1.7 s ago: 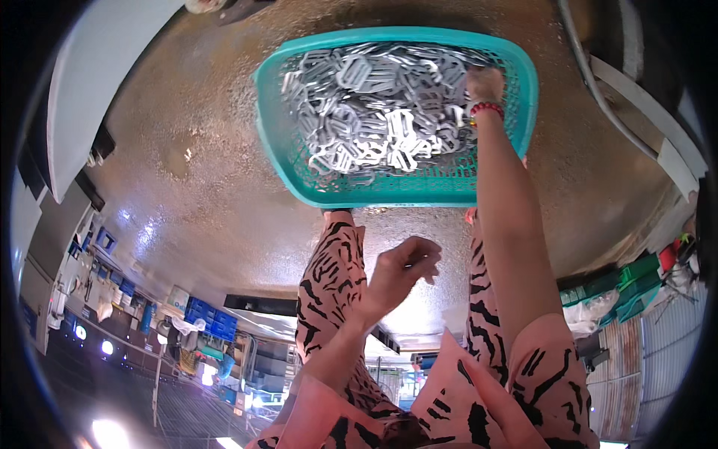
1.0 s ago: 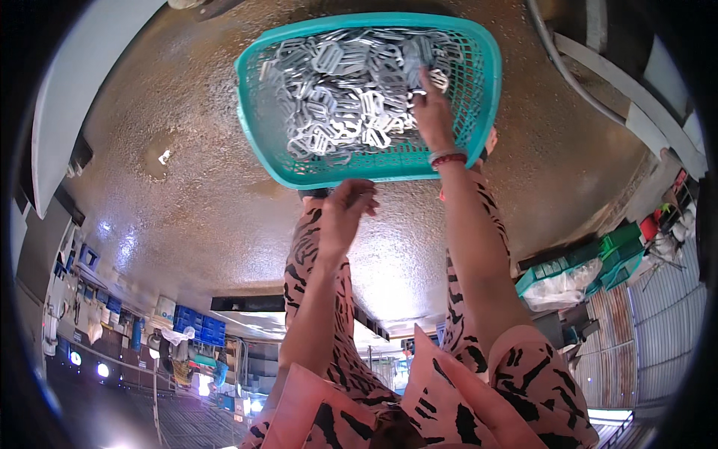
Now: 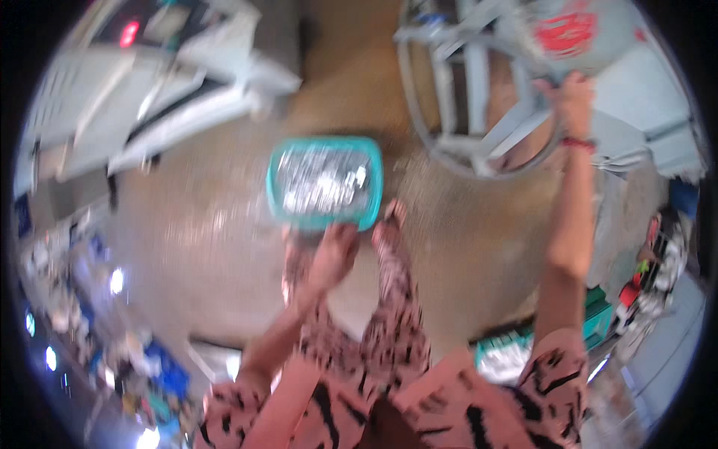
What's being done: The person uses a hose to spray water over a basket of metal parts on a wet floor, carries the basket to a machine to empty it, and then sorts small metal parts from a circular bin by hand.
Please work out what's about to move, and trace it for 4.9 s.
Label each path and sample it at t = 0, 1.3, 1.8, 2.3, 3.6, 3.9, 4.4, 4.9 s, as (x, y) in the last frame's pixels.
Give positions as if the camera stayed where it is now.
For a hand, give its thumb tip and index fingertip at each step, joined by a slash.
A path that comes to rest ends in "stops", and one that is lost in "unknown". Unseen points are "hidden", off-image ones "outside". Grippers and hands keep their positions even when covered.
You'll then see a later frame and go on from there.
teal plastic basket: (325, 183) (325, 183) (325, 183) (325, 183) (325, 183) (304, 179) (298, 178) (305, 173)
grey hose with blue valve: (510, 54) (365, 248) (346, 262) (366, 251) (394, 253) (415, 250) (404, 268) (325, 251)
pile of silver metal buckles: (323, 183) (323, 183) (323, 183) (323, 183) (323, 183) (301, 177) (294, 172) (302, 166)
left hand: (353, 241)/(358, 228) (322, 195)/(321, 191) (310, 200)/(307, 198) (283, 191)/(271, 178) (355, 208)/(364, 207) (346, 200)/(354, 196) (336, 203)/(346, 205) (245, 153)/(235, 145)
right hand: (544, 77)/(573, 73) (380, 270)/(389, 265) (358, 281)/(356, 260) (365, 267)/(356, 241) (383, 266)/(374, 239) (401, 262)/(391, 236) (393, 271)/(382, 245) (320, 260)/(312, 236)

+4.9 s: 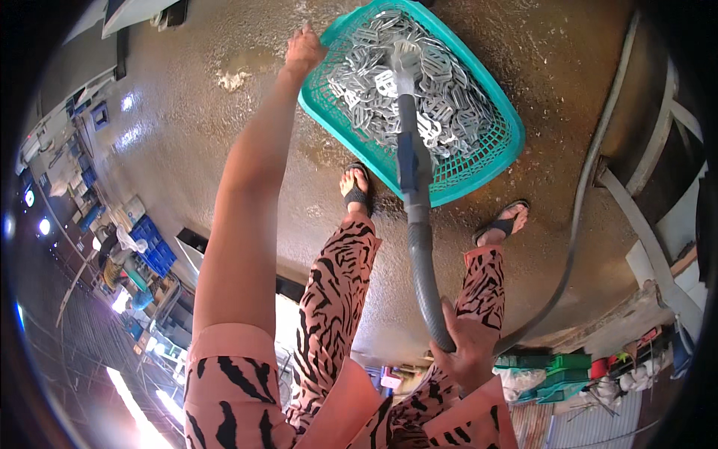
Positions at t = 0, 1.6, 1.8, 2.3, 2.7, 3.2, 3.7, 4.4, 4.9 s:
teal plastic basket: (411, 103) (405, 120) (400, 127) (386, 106) (386, 106) (386, 106) (386, 106) (386, 106) (400, 102)
grey hose with blue valve: (424, 275) (457, 352) (449, 348) (433, 351) (379, 281) hidden hidden hidden hidden
pile of silver metal buckles: (413, 92) (406, 116) (398, 124) (391, 102) (391, 102) (391, 102) (391, 102) (391, 102) (402, 99)
left hand: (322, 36)/(308, 18) (456, 193)/(476, 193) (441, 192)/(462, 187) (388, 139)/(414, 167) (370, 176)/(361, 161) unknown
right hand: (438, 336)/(447, 298) (492, 380)/(499, 354) (488, 391)/(492, 366) (456, 399)/(455, 381) (390, 377)/(391, 361) unknown

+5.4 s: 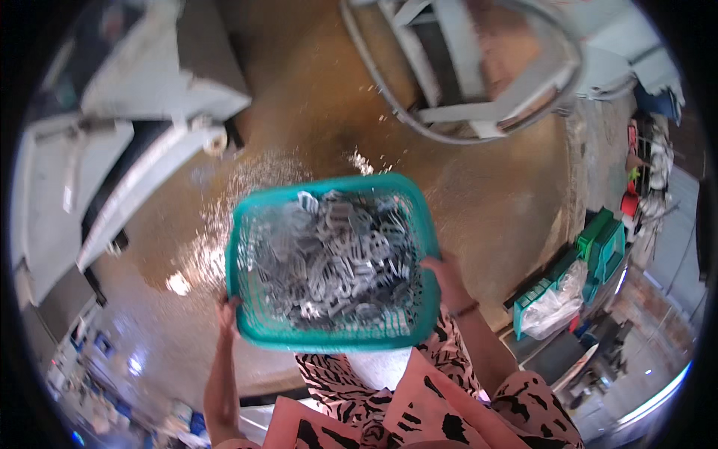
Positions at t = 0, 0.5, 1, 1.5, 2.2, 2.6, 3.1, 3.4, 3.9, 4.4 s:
teal plastic basket: (333, 264) (460, 328) hidden hidden hidden hidden hidden hidden hidden hidden
pile of silver metal buckles: (337, 258) (446, 245) hidden hidden hidden hidden hidden hidden hidden hidden
left hand: (237, 298)/(238, 292) (142, 229)/(155, 200) unknown
right hand: (424, 261)/(420, 259) (633, 339)/(623, 345) unknown

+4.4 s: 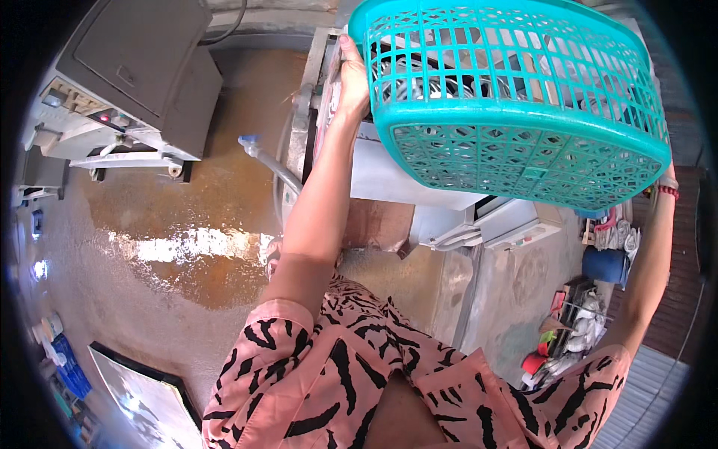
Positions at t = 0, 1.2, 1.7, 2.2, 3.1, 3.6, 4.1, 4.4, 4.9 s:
teal plastic basket: (514, 101) (499, 77) (464, 75) (482, 68) (149, 232) (265, 448) (275, 401) (320, 362) (353, 340)
pile of silver metal buckles: (471, 95) (468, 83) (405, 109) (405, 109) hidden hidden hidden hidden hidden
left hand: (338, 36)/(387, 44) (331, 41)/(375, 61) (352, 7)/(385, 23) outside (141, 433)/(129, 418) outside outside (269, 447)/outside (305, 444)/(315, 442)
right hand: (656, 121)/(648, 127) (639, 59)/(634, 74) (632, 37)/(630, 59) (652, 90)/(643, 90) (522, 229)/(524, 199) (352, 240)/(351, 234) (128, 260)/(131, 258) (90, 370)/(91, 366) (145, 403)/(147, 399)

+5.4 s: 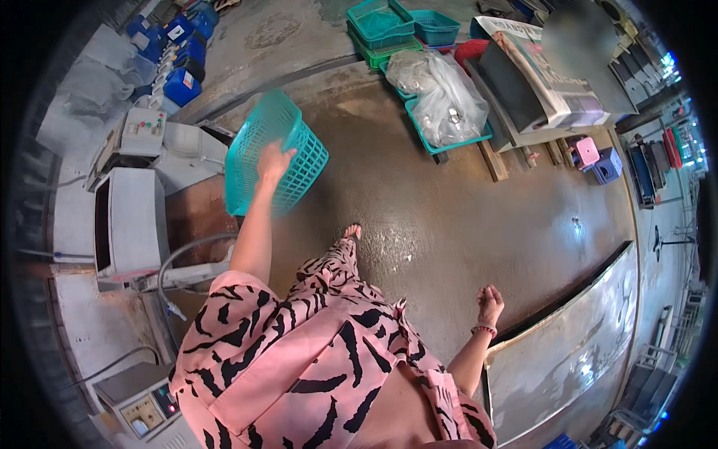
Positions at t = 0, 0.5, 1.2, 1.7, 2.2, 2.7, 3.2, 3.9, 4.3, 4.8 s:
teal plastic basket: (275, 155) (344, 80) (409, 17) (433, 26) (433, 26) hidden hidden hidden hidden hidden
left hand: (293, 152)/(282, 140) (341, 20)/(340, 21) outside (483, 10)/(481, 7) (478, 136)/(480, 140) (510, 246)/(509, 244) outside (504, 441)/(502, 440) outside outside
right hand: (489, 287)/(488, 284) (473, 269)/(474, 270) (478, 87)/(476, 91) (333, 208)/(333, 211) (289, 226)/(289, 224) (320, 301)/(317, 297) (308, 348)/(304, 346) outside outside outside

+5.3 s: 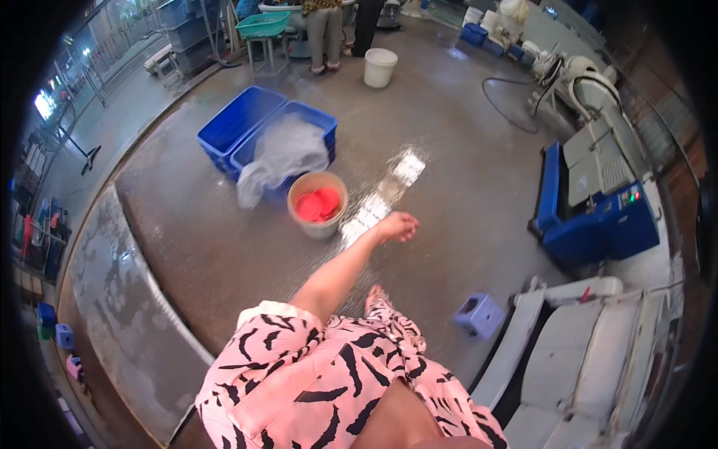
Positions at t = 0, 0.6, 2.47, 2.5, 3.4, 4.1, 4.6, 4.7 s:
small green tumbling stone: hidden (448, 103) (411, 10) (408, 8) outside hidden hidden hidden
left hand: (410, 227)/(414, 226) (419, 102)/(427, 117) (411, 8)/(411, 10) (409, 7)/(408, 8) outside (350, 16)/(345, 19) (354, 9)/(351, 12) (353, 7)/(350, 9)
right hand: (455, 383)/(451, 387) (448, 106)/(447, 101) (441, 19)/(441, 21) (436, 15)/(436, 16) (400, 15)/(400, 17) outside (341, 11)/(335, 15) (343, 13)/(337, 18)

